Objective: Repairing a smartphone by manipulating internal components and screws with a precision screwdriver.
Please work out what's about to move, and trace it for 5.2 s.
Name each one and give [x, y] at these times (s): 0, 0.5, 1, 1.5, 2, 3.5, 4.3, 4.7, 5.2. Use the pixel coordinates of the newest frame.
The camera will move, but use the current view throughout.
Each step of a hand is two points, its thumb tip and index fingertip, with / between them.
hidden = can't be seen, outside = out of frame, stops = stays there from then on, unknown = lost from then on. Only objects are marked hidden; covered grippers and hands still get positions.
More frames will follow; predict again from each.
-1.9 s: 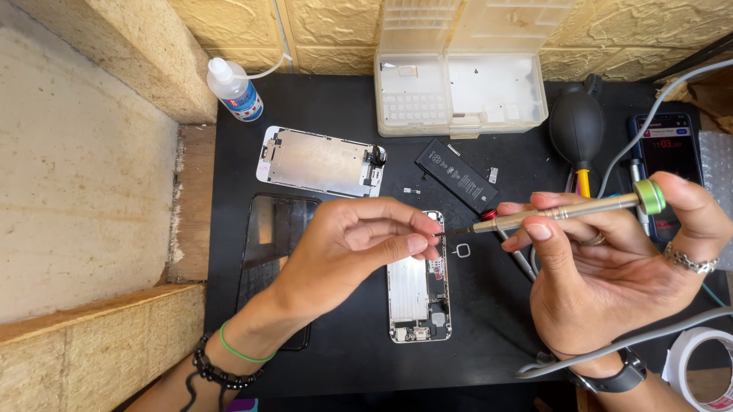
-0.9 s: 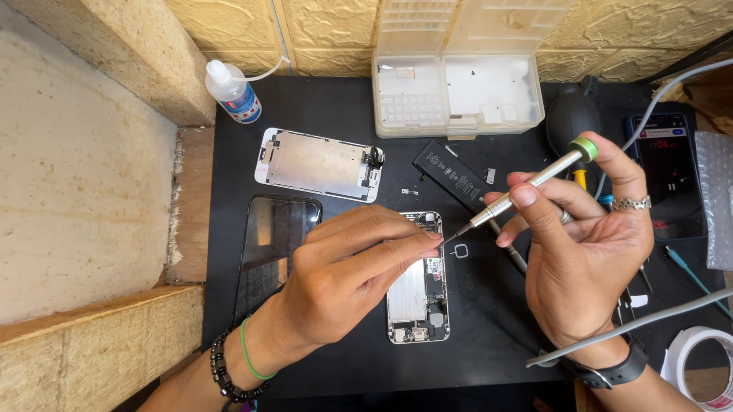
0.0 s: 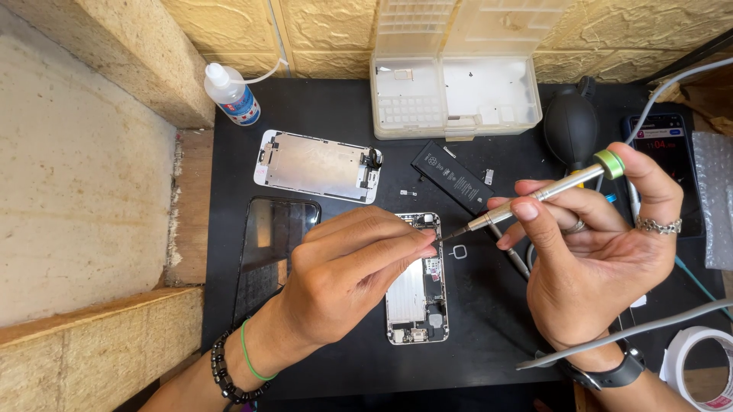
silver precision screwdriver with green cap: [535, 198] [533, 196] [536, 198] [540, 199] [544, 200] [534, 209] [531, 212] stops
right hand: [521, 194]/[616, 152] [520, 192]/[610, 150] [525, 192]/[619, 151] [526, 195]/[624, 153] [529, 196]/[631, 154] [515, 212]/[618, 175] [506, 214]/[614, 177] [504, 221]/[616, 182] [504, 213]/[612, 179]

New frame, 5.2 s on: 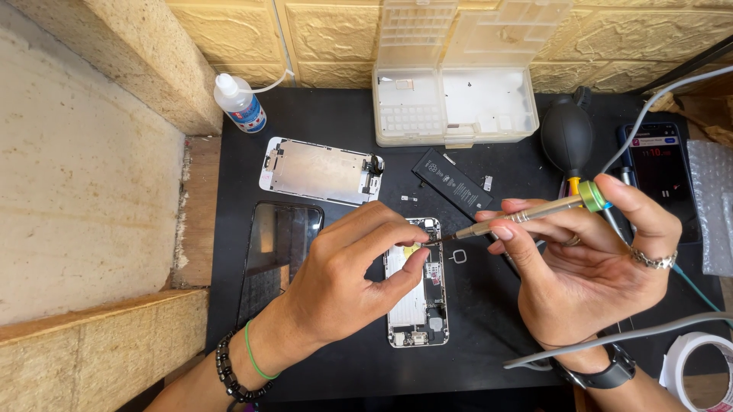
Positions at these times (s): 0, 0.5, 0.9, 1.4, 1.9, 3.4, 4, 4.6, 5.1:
silver precision screwdriver with green cap: [521, 216] [501, 190] [489, 189] [489, 189] [487, 190] [472, 200] [468, 201] [460, 205] [451, 209]
left hand: [423, 245]/[421, 241] [378, 228]/[390, 211] [399, 244]/[391, 211] [353, 224]/[380, 221] [354, 231]/[385, 235] [360, 235]/[385, 234] stops
right hand: [500, 217]/[601, 184] [482, 192]/[564, 157] [474, 188]/[545, 164] [472, 190]/[546, 165] [471, 191]/[542, 166] [459, 203]/[523, 178] [455, 203]/[515, 178] [457, 212]/[505, 185] [448, 222]/[491, 195]

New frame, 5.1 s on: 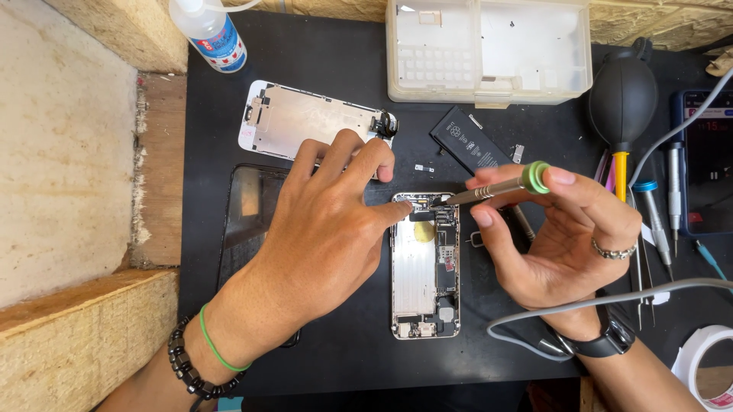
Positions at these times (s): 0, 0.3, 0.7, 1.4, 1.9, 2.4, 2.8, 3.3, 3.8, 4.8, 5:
silver precision screwdriver with green cap: [490, 190] [488, 193] [488, 195] [486, 194] [488, 192] [486, 199] [482, 194] [485, 200] [490, 188] [502, 180] [501, 180]
right hand: [480, 205]/[553, 177] [466, 210]/[548, 181] [468, 214]/[540, 186] [472, 205]/[542, 181] [466, 211]/[542, 180] [456, 211]/[537, 186] [463, 207]/[532, 180] [442, 223]/[539, 183] [460, 203]/[548, 175] [471, 188]/[573, 171] [470, 188]/[572, 170]

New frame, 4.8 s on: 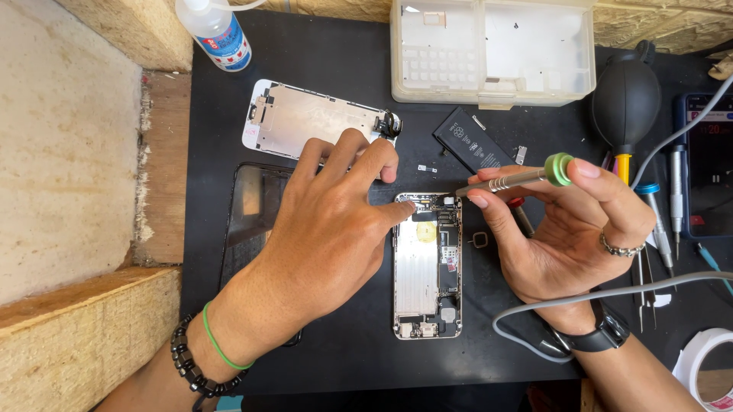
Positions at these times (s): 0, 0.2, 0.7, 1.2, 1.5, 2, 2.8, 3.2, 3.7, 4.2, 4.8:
silver precision screwdriver with green cap: [506, 181] [505, 181] [500, 183] [494, 179] [491, 177] [486, 181] [489, 181] [489, 183] [488, 185] [489, 180] [489, 189]
right hand: [474, 189]/[579, 172] [473, 188]/[577, 171] [468, 193]/[565, 172] [473, 193]/[560, 166] [473, 196]/[550, 161] [465, 195]/[536, 164] [473, 196]/[540, 164] [473, 199]/[542, 170] [460, 197]/[540, 166] [470, 197]/[543, 168] [465, 201]/[543, 171]

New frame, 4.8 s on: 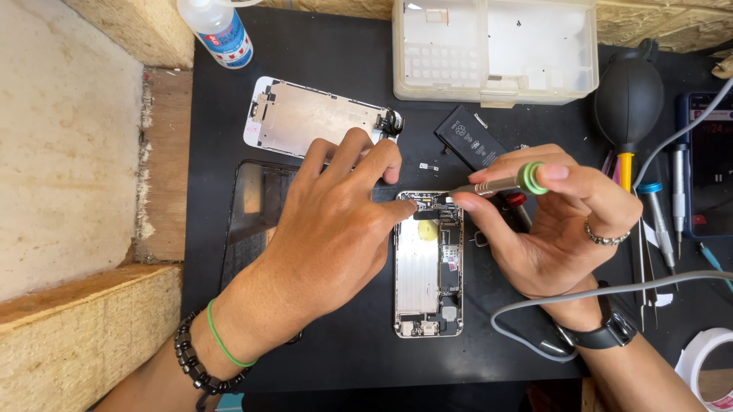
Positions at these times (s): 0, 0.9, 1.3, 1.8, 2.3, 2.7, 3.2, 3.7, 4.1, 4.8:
right hand: [467, 199]/[546, 169] [461, 195]/[538, 163] [454, 199]/[547, 171] [458, 199]/[549, 167] [465, 198]/[537, 175] [460, 198]/[533, 174] [456, 202]/[542, 172] [471, 193]/[543, 168] [461, 195]/[546, 168] [465, 191]/[568, 172]

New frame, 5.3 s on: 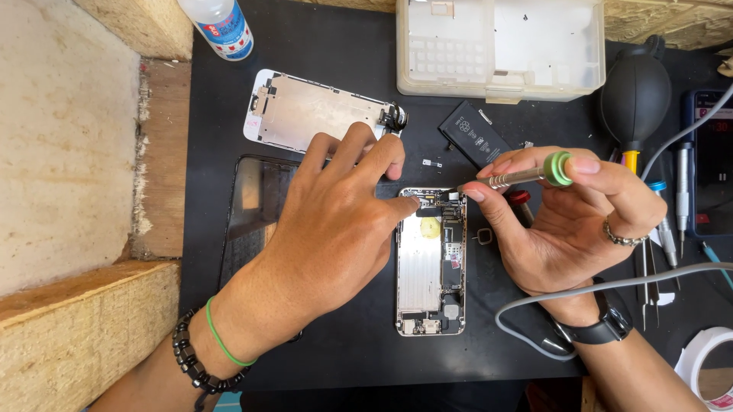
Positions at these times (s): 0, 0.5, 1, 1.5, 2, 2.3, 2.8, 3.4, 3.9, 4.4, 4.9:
left hand: [379, 207]/[394, 216] [383, 199]/[397, 213] [386, 198]/[404, 210] [386, 209]/[423, 206] [384, 210]/[422, 206] [382, 204]/[423, 207] [379, 204]/[421, 208] [379, 205]/[425, 207] [381, 204]/[425, 206] [381, 203]/[426, 204] [380, 205]/[420, 208]
right hand: [468, 187]/[576, 167] [466, 190]/[568, 166] [465, 196]/[561, 173] [470, 193]/[561, 170] [472, 194]/[562, 166] [464, 191]/[563, 170] [469, 187]/[567, 168] [482, 186]/[561, 170] [473, 186]/[565, 175] [462, 189]/[565, 166] [465, 191]/[557, 165]

